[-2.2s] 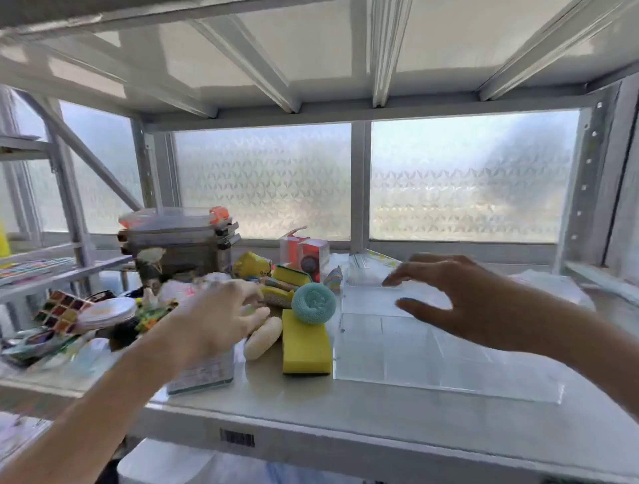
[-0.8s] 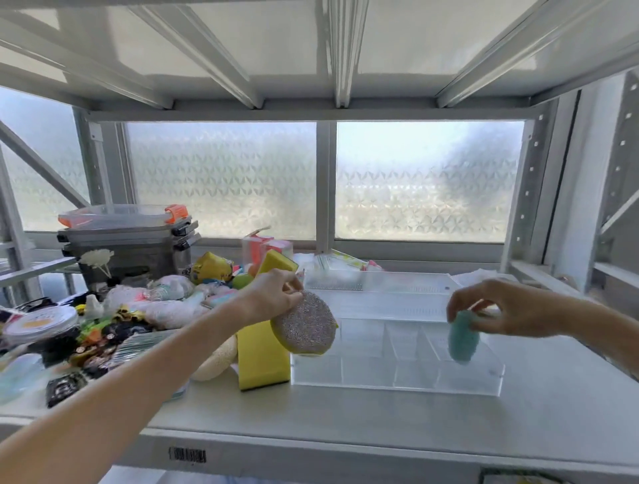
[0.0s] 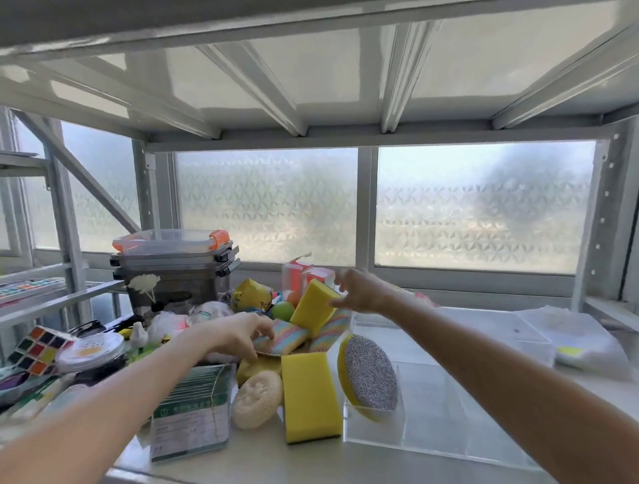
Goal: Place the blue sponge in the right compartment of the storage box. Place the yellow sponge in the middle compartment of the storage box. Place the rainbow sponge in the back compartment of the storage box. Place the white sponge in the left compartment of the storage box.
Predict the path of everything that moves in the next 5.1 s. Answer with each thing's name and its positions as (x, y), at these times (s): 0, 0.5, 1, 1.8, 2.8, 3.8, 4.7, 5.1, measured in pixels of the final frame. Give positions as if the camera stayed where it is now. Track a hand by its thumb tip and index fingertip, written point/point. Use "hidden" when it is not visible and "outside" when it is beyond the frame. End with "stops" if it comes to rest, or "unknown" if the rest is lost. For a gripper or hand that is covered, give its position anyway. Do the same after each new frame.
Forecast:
yellow rectangular sponge: (316, 306) (318, 281) (501, 279) hidden (474, 349) stops
rainbow striped sponge: (281, 338) (297, 332) (388, 266) hidden (446, 344) stops
rainbow striped sponge: (330, 330) (330, 330) (330, 330) (330, 330) (405, 269) (499, 311) (490, 329) (490, 329)
yellow sponge with green scouring side: (310, 396) (310, 396) (310, 396) (310, 396) (306, 377) (398, 300) (417, 315) (417, 315)
round cream-white sponge: (257, 399) (257, 399) (257, 399) (257, 399) (257, 399) (257, 399) (265, 403) (346, 300)
wavy dark yellow sponge: (256, 367) (256, 367) (256, 367) (256, 367) (256, 367) (256, 367) (274, 362) (406, 275)
left hand: (254, 356)/(273, 337) (267, 329)/(266, 338) (351, 245)/(349, 252) (310, 394)/(300, 357) (291, 407)/(287, 373) (356, 280)/(356, 293) (264, 415)/(256, 396) (344, 300)/(341, 302)
right hand: (329, 304)/(338, 290) (328, 282)/(334, 273) (508, 271)/(507, 252) (331, 325)/(331, 310) (419, 262)/(417, 265) (506, 290)/(492, 286) (287, 387)/(286, 353) (429, 291)/(423, 264)

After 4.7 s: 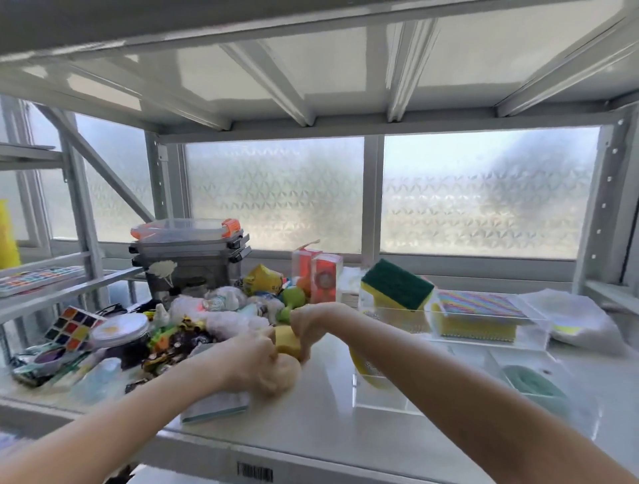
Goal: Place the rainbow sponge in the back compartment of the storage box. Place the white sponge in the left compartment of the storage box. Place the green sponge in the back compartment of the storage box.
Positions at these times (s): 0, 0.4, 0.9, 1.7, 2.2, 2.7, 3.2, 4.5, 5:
rainbow striped sponge: (479, 304) (479, 304) (479, 304) (479, 304) (479, 304) (504, 293) (495, 299) (411, 285) (413, 284)
yellow sponge with green scouring side: (396, 286) (396, 286) (396, 286) (396, 286) (414, 286) (407, 273) (392, 270) (357, 258) (355, 259)
round cream-white sponge: (283, 373) (360, 279) (428, 348) (430, 378) stops
wavy dark yellow sponge: (288, 340) (415, 257) (520, 318) (488, 362) stops
left hand: (282, 385)/(273, 369) (354, 279)/(352, 281) (434, 322)/(424, 321) (436, 359)/(428, 347) (378, 297)/(412, 265) (404, 290)/(404, 263) (392, 286)/(391, 258) (368, 268)/(350, 250) (368, 268)/(352, 247)
right hand: (301, 362)/(299, 333) (434, 271)/(428, 246) (558, 326)/(526, 305) (514, 362)/(492, 335) (496, 315)/(475, 294) (486, 307)/(479, 301) (479, 307)/(499, 300) (406, 295)/(410, 303) (412, 303)/(405, 306)

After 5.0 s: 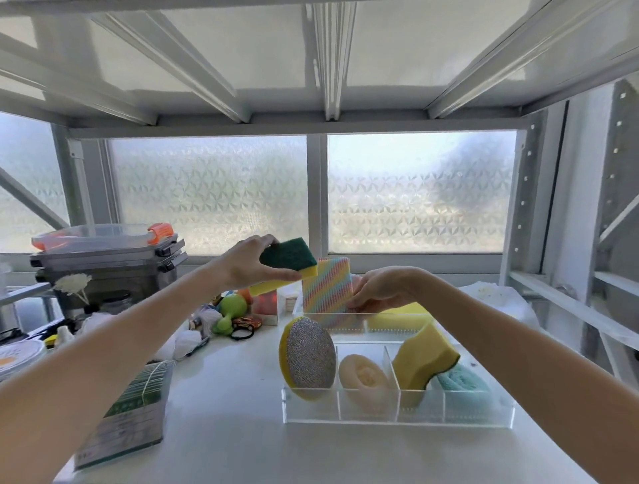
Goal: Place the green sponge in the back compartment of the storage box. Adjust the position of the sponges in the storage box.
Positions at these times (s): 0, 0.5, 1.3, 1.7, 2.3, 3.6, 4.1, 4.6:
rainbow striped sponge: (329, 292) (359, 299) (359, 299) (359, 299) (359, 299) (348, 300) (345, 300) (340, 300)
yellow sponge with green scouring side: (284, 264) (298, 261) (417, 284) (433, 297) (435, 299) (434, 305) stops
left hand: (300, 273)/(286, 251) (314, 271)/(301, 249) (424, 294)/(411, 268) (441, 307)/(423, 288) (413, 308)/(406, 288) (331, 282)/(334, 271) (329, 281)/(329, 274) (327, 280)/(322, 264)
right hand: (348, 306)/(341, 310) (424, 310)/(429, 298) (436, 326)/(435, 307) (439, 313)/(424, 282) (451, 312)/(434, 291) (362, 296)/(368, 290) (358, 295)/(365, 297) (363, 293)/(372, 292)

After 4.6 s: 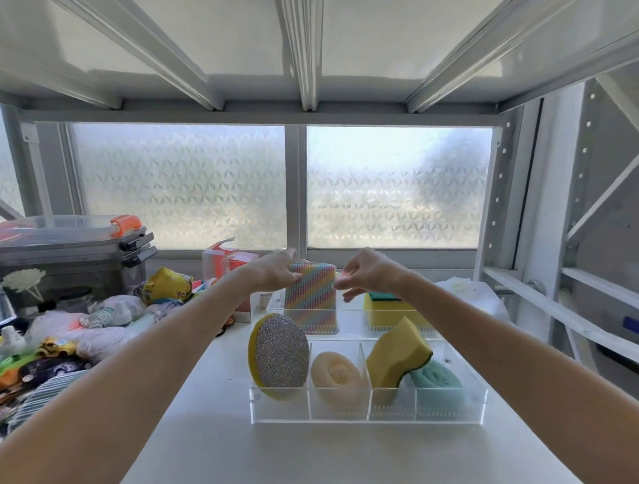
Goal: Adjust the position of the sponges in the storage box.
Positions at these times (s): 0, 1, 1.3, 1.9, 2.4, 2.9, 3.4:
round teal sponge: (436, 386) (436, 386) (439, 384) (443, 399) stops
round cream-white sponge: (336, 378) (336, 378) (336, 378) (336, 378) (337, 386) (340, 392) (340, 392)
wavy dark yellow sponge: (397, 357) (399, 367) (400, 368) (412, 378) (413, 398) stops
left hand: (300, 276)/(297, 259) (429, 367)/(438, 326) (424, 351)/(412, 320) (422, 336)/(411, 298) (280, 338)/(277, 317) (236, 321)/(243, 334) (256, 411)/(265, 378)
right hand: (337, 289)/(346, 288) (436, 382)/(418, 353) (424, 381)/(414, 354) (438, 347)/(430, 333) (325, 377)/(318, 357) (429, 334)/(417, 318) (479, 415)/(473, 409)

